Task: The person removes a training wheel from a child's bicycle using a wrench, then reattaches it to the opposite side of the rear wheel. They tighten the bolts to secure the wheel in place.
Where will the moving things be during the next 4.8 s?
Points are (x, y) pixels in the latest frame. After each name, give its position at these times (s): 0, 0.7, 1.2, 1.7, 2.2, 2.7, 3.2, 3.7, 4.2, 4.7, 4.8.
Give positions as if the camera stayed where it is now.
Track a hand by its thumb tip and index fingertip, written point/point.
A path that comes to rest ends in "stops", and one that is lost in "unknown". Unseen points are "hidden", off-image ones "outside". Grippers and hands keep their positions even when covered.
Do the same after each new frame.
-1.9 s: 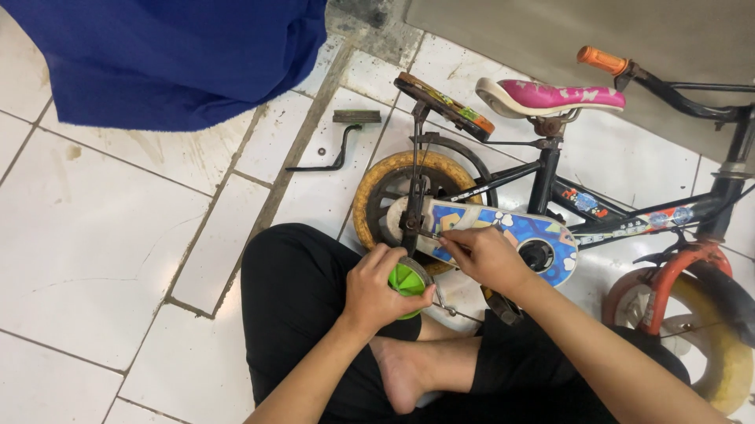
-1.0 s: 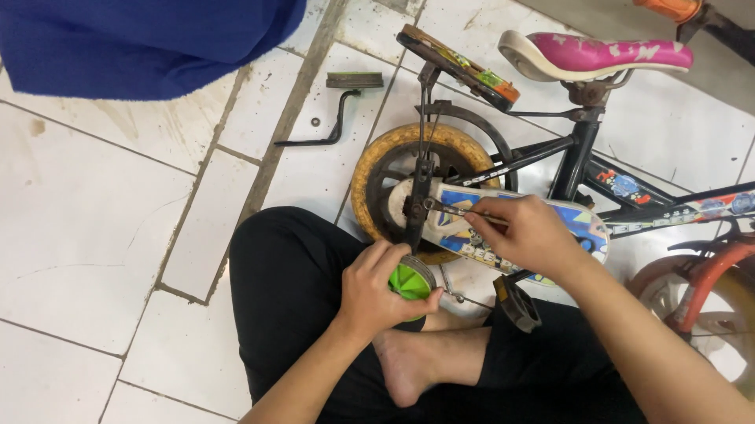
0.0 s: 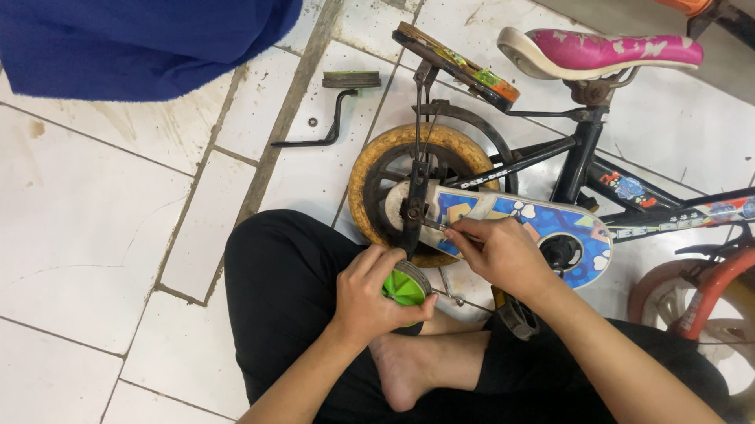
dark offset ring wrench: (470, 238) (523, 284) (476, 247) (483, 237) (475, 245) stops
right hand: (454, 232)/(450, 238) (552, 264)/(507, 287) (484, 253)/(473, 241) (493, 252)/(478, 232) (483, 252)/(469, 238) (445, 230)/(442, 233) (447, 231)/(445, 238) (446, 231)/(444, 238) (442, 231)/(445, 242) (446, 228)/(447, 233) (443, 232)/(441, 238)

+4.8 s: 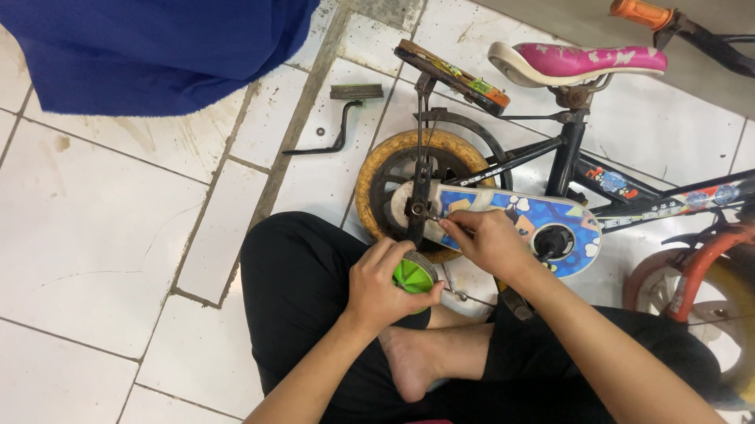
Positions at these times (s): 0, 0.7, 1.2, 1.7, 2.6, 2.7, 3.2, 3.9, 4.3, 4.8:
child's bicycle with pink saddle: (562, 178) (562, 178) (549, 182) (539, 179) (551, 171) (549, 164) (560, 158) (568, 177) (579, 188) (578, 193)
dark offset ring wrench: (472, 233) (505, 216) (476, 250) (485, 242) (521, 242) (522, 237) (508, 216) (492, 239) (514, 247) (500, 234)
left hand: (442, 281)/(414, 249) (439, 287)/(413, 257) (399, 223)/(405, 212) (380, 155)/(367, 166) (409, 217)/(382, 194) (407, 211)/(382, 182) (387, 184)/(367, 155) (394, 191)/(366, 155) (413, 202)/(384, 151) (412, 209)/(380, 154)
right hand: (442, 226)/(441, 232) (492, 212)/(479, 221) (463, 240)/(453, 238) (476, 232)/(464, 228) (509, 241)/(492, 236) (509, 238)/(490, 237) (493, 220)/(479, 213) (479, 241)/(473, 229) (493, 248)/(488, 237) (478, 229)/(467, 223)

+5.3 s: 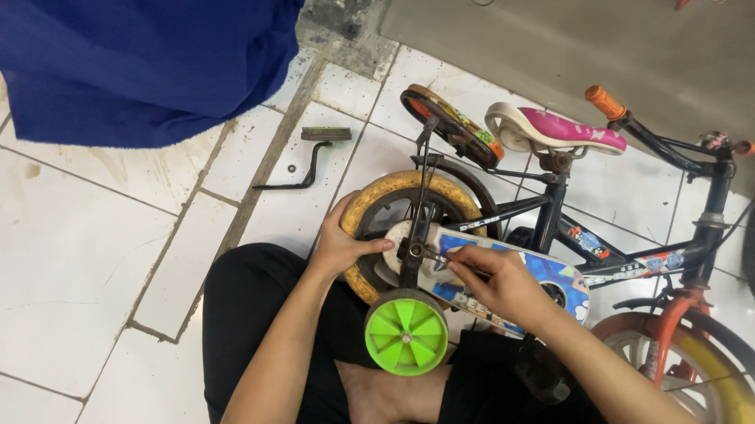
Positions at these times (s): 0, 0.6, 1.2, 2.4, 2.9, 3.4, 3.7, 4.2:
dark offset ring wrench: (472, 269) (471, 270) (518, 284) (473, 278) (477, 276) (487, 245) (483, 243) (480, 263)
right hand: (451, 265)/(446, 268) (451, 265)/(446, 265) (508, 290)/(531, 314) (478, 283)/(465, 284) (480, 282)/(474, 291) (486, 249)/(484, 254) (485, 244)/(485, 255) (487, 268)/(484, 277)

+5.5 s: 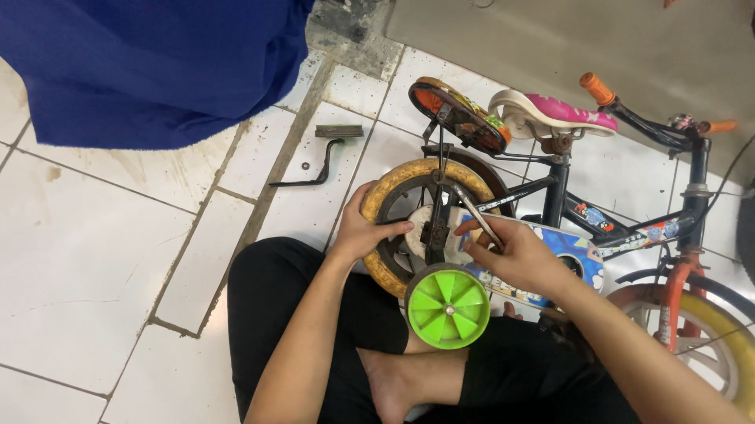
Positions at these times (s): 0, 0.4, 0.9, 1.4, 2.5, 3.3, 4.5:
child's bicycle with pink saddle: (552, 212) (547, 201) (548, 190) (551, 190) (538, 194) (535, 191) (537, 198)
dark offset ring wrench: (491, 233) (477, 264) (495, 246) (548, 312) hidden (488, 325) (488, 325)
shiny offset ring wrench: hidden hidden (427, 308) (427, 308) (428, 316) (623, 171) (575, 107)
left hand: (413, 230)/(384, 183) (411, 224)/(386, 183) (409, 221)/(377, 186) (389, 222)/(364, 192) (384, 215)/(365, 188) (383, 214)/(359, 184) (404, 246)/(378, 194)
right hand: (467, 248)/(459, 237) (476, 267)/(465, 261) (464, 247)/(461, 246) (532, 304)/(507, 330) (415, 296)/(421, 298) (580, 174)/(597, 199) (542, 96)/(549, 105)

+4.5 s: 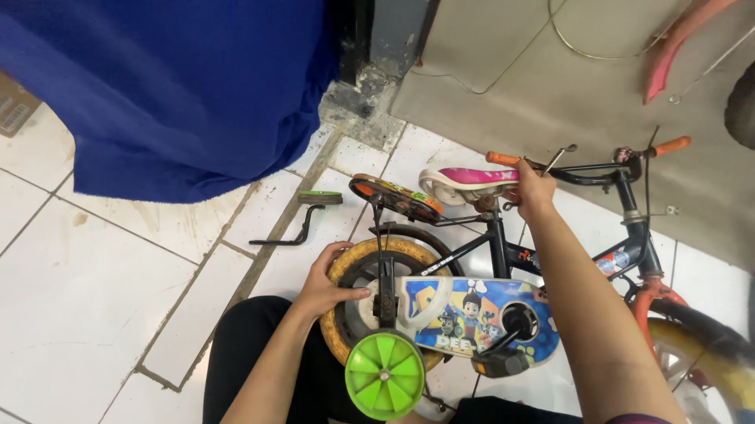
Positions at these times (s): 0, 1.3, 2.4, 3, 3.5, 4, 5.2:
child's bicycle with pink saddle: (505, 259) (539, 278) (535, 275) stops
shiny offset ring wrench: (540, 177) (629, 201) (460, 320) (453, 317) (455, 308) (459, 315) (456, 300)
left hand: (372, 297)/(354, 246) (415, 314)/(397, 286) (420, 310)/(394, 277) (428, 311)/(402, 278) (426, 311)/(400, 279) (426, 306)/(395, 270) (422, 302)/(404, 260)
right hand: (515, 165)/(523, 173) (604, 179)/(621, 196) (465, 316)/(459, 309) (458, 320)/(448, 317) (454, 311)/(451, 316) (454, 313)/(448, 321) (447, 295)/(447, 305)

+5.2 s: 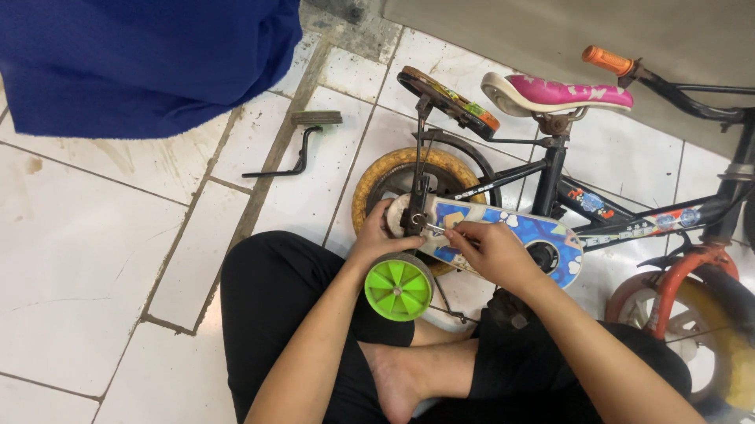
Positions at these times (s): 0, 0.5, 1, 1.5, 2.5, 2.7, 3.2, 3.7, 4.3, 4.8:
dark offset ring wrench: (444, 298) (444, 298) (444, 298) (444, 298) (459, 334) (460, 418) (476, 250) (473, 234) (470, 249) (482, 254)
shiny offset ring wrench: (467, 239) (463, 235) (465, 239) (456, 351) (439, 324) stops
left hand: (424, 244)/(401, 202) (425, 241)/(399, 199) (423, 242)/(400, 200) (411, 232)/(395, 197) (415, 243)/(394, 202) (413, 243)/(398, 206) (422, 235)/(401, 203) (430, 243)/(399, 197) stops
right hand: (452, 235)/(451, 244) (447, 230)/(450, 242) (450, 232)/(453, 246) (437, 331)/(436, 336) (454, 326)/(439, 313) (455, 380)/(443, 362) (466, 239)/(461, 231) (459, 236)/(450, 228) (456, 250)/(454, 246) (474, 262)/(469, 256)

